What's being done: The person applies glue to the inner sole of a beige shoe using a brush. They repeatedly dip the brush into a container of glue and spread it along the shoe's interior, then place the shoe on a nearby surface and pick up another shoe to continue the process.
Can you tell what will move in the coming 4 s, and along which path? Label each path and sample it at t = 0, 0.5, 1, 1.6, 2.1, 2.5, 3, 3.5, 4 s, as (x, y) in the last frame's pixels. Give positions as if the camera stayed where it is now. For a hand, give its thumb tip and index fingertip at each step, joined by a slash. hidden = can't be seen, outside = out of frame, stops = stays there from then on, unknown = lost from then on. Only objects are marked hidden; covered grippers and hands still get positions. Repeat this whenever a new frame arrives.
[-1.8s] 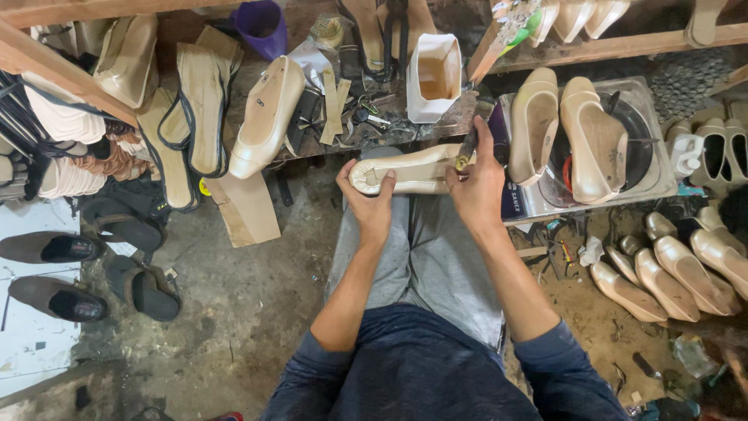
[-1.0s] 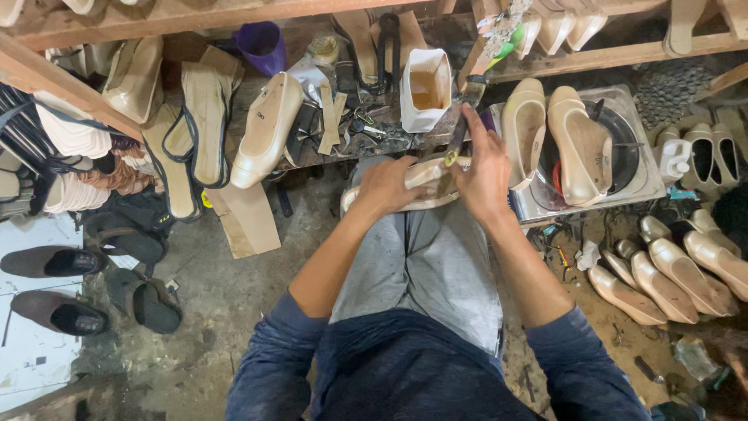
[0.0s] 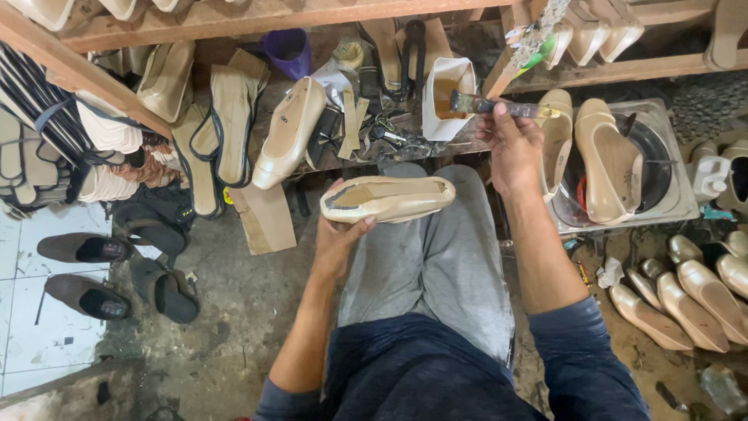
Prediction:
beige shoe with unfinished sole: (388, 199) (420, 207) (418, 204) (423, 206) (426, 204) (424, 202) (425, 182) (469, 185) (455, 245)
glue brush with yellow-tipped handle: (503, 108) (482, 185) (443, 212) (478, 171) (440, 205) (444, 202) (556, 132) (645, 119) (619, 85)
left hand: (368, 220)/(340, 185) (427, 236)/(387, 195) (426, 237)/(385, 197) (427, 237)/(387, 196) (432, 232)/(395, 192) (434, 235)/(394, 191) (415, 205)/(382, 157) (403, 236)/(385, 168) (404, 222)/(460, 198)
right hand: (500, 109)/(492, 103) (475, 187)/(475, 180) (450, 215)/(447, 197) (474, 180)/(475, 181) (439, 219)/(442, 206) (444, 203)/(448, 199) (558, 134)/(545, 129) (640, 129)/(658, 102) (629, 99)/(618, 68)

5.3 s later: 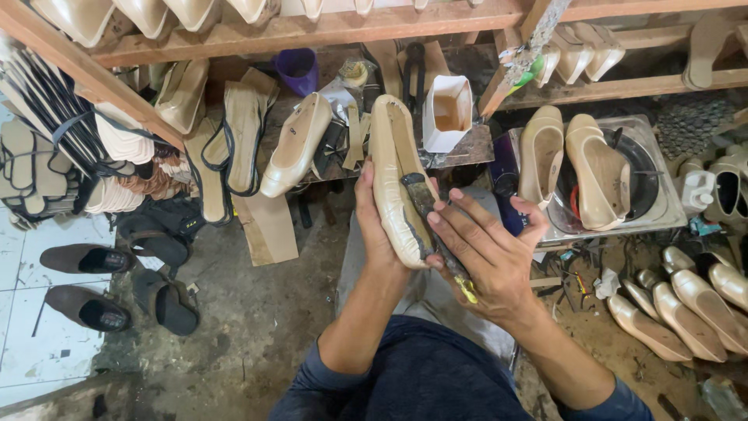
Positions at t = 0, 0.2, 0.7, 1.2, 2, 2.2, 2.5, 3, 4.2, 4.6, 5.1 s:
beige shoe with unfinished sole: (400, 181) (398, 183) (401, 173) (405, 188) (400, 196) (394, 195) (388, 186) (383, 186) (389, 206) (405, 198) (419, 209)
glue brush with yellow-tipped handle: (439, 237) (433, 270) (483, 207) (520, 153) (512, 107) (512, 96) (494, 125) (514, 87) (467, 94) (511, 150) (500, 188)
left hand: (362, 165)/(395, 151) (354, 173)/(396, 163) (358, 174)/(381, 142) (369, 182)/(385, 151) (366, 184)/(389, 160) (358, 189)/(384, 161) (352, 182)/(374, 152) (345, 189)/(367, 152) (354, 200)/(375, 174) (369, 195)/(385, 163) (383, 215)/(394, 171)
right hand: (430, 251)/(434, 216) (421, 284)/(424, 246) (469, 205)/(468, 198) (499, 168)/(501, 147) (499, 116)/(496, 109) (492, 100)/(492, 90) (465, 132)/(470, 119) (502, 87)/(499, 85) (463, 116)/(472, 103) (472, 151)/(480, 140) (465, 181)/(472, 163)

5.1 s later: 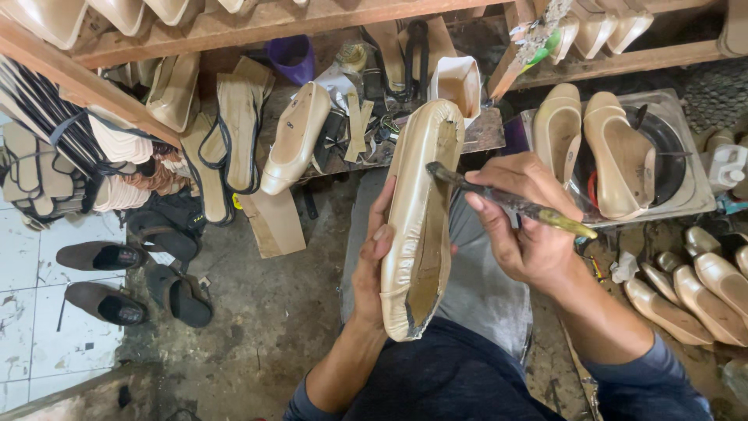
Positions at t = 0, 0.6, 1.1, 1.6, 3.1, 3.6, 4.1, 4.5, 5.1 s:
beige shoe with unfinished sole: (421, 220) (427, 226) (424, 224) (419, 218) (414, 218) (421, 221) (428, 222) (424, 220) (388, 224)
glue brush with yellow-tipped handle: (510, 201) (513, 167) (506, 173) (488, 227) (465, 289) (467, 188) (483, 175) (481, 220) (466, 83)
left hand: (381, 232)/(394, 177) (391, 229)/(403, 183) (389, 226)/(399, 181) (387, 223)/(392, 181) (386, 209)/(389, 177) (394, 214)/(397, 183) (398, 213)/(404, 177) (391, 208)/(406, 174) (350, 220)/(373, 190)
right hand: (471, 192)/(479, 173) (475, 172)/(482, 157) (469, 184)/(475, 175) (452, 231)/(451, 212) (457, 286)/(434, 248) (456, 217)/(445, 211) (468, 200)/(461, 194) (461, 215)/(455, 198) (460, 100)/(473, 93)

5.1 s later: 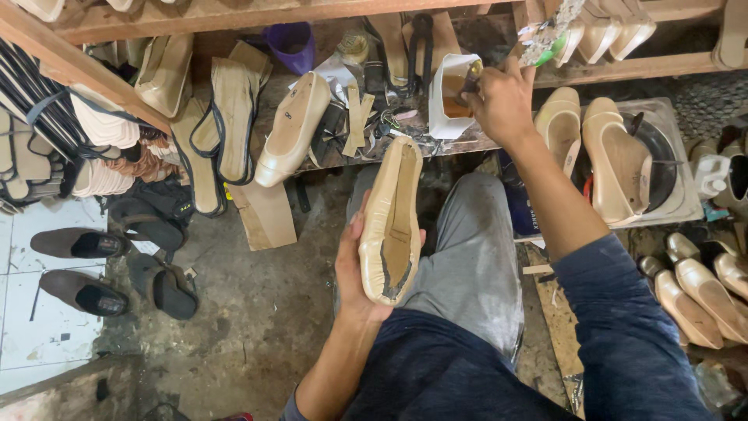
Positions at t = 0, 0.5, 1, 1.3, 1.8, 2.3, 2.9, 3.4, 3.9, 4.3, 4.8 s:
beige shoe with unfinished sole: (392, 222) (385, 217) (421, 198) (425, 206) (432, 213) (431, 212) (436, 213) (437, 215) (437, 217) (437, 215) (418, 230)
glue brush with yellow-tipped handle: (471, 82) (482, 73) (507, 227) (511, 234) (522, 227) (517, 279) (506, 298) (508, 291) (508, 334) (518, 261) (611, 194)
left hand: (353, 217)/(376, 187) (349, 215)/(369, 186) (390, 194)/(406, 153) (395, 202)/(406, 158) (405, 208)/(418, 155) (404, 203)/(417, 159) (404, 198)/(428, 166) (405, 197)/(434, 168) (408, 192)/(437, 173) (407, 192)/(436, 176) (385, 209)/(423, 200)
right hand: (465, 98)/(477, 92) (477, 100)/(490, 91) (467, 223)/(476, 212) (470, 234)/(497, 228) (472, 232)/(477, 218) (470, 257)/(479, 247) (468, 294)/(464, 260) (463, 277)/(467, 253) (482, 317)/(467, 288) (477, 275)/(472, 256) (557, 208)/(567, 172)

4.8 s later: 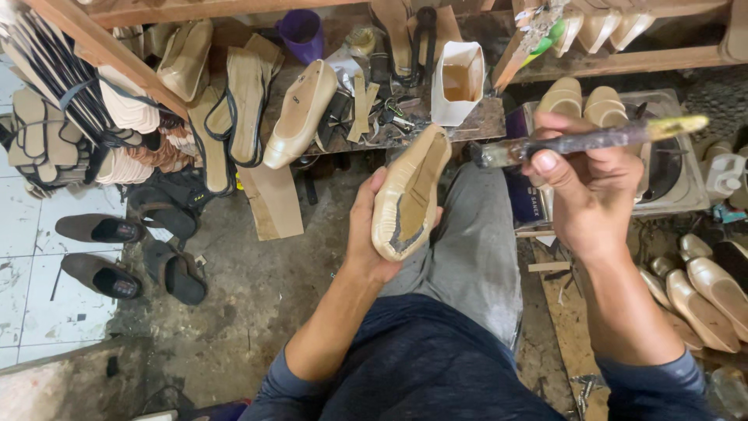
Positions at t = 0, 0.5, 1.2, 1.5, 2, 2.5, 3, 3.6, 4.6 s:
beige shoe with unfinished sole: (410, 193) (411, 232) (389, 219) (384, 196) (383, 179) (421, 174) (506, 159) (490, 167) (486, 171)
glue brush with yellow-tipped handle: (587, 140) (570, 186) (535, 58) (467, 64) (473, 58) (555, 44) (600, 223) (602, 163) (589, 213)
left hand: (378, 171)/(416, 165) (379, 212)/(419, 209) (355, 221)/(383, 202) (374, 231)/(383, 194) (400, 204)/(362, 165) (440, 212)/(391, 155) (521, 208)/(478, 156) (507, 215)/(470, 157) (502, 217)/(466, 156)
right hand: (537, 157)/(546, 122) (534, 196)/(541, 171) (510, 70)/(515, 70) (461, 82)/(473, 68) (471, 87)/(484, 77) (512, 74)/(513, 67) (544, 196)/(562, 178) (537, 175)/(542, 158) (527, 198)/(537, 181)

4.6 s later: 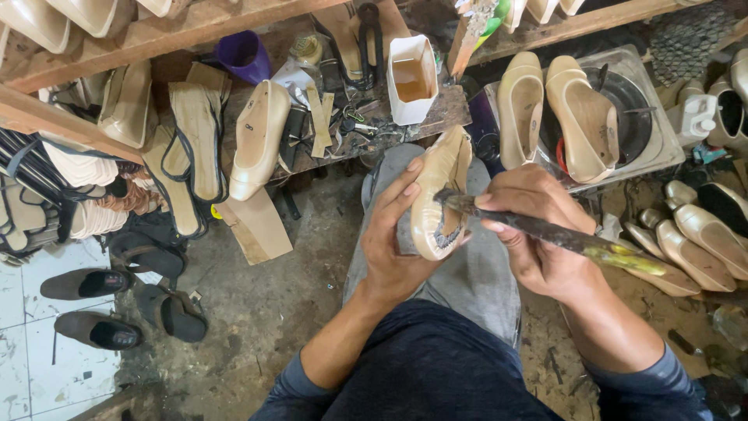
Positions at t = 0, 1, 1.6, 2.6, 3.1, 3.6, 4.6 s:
beige shoe with unfinished sole: (442, 193) (446, 197) (447, 200) (450, 206) (448, 210) (448, 214) (449, 222)
glue brush with yellow-tipped handle: (547, 232) (551, 285) (557, 271) (540, 276) (552, 267) (556, 272) (540, 274)
left hand: (468, 234)/(416, 185) (467, 243)/(421, 186) (470, 246)/(423, 186) (471, 256)/(426, 179) (469, 257)/(425, 172) (471, 260)/(432, 175) (472, 269)/(440, 180)
right hand: (484, 222)/(490, 203) (488, 249)/(488, 231) (492, 241)/(489, 222) (484, 242)/(483, 223) (487, 240)/(486, 224) (491, 241)/(487, 225) (477, 252)/(479, 223)

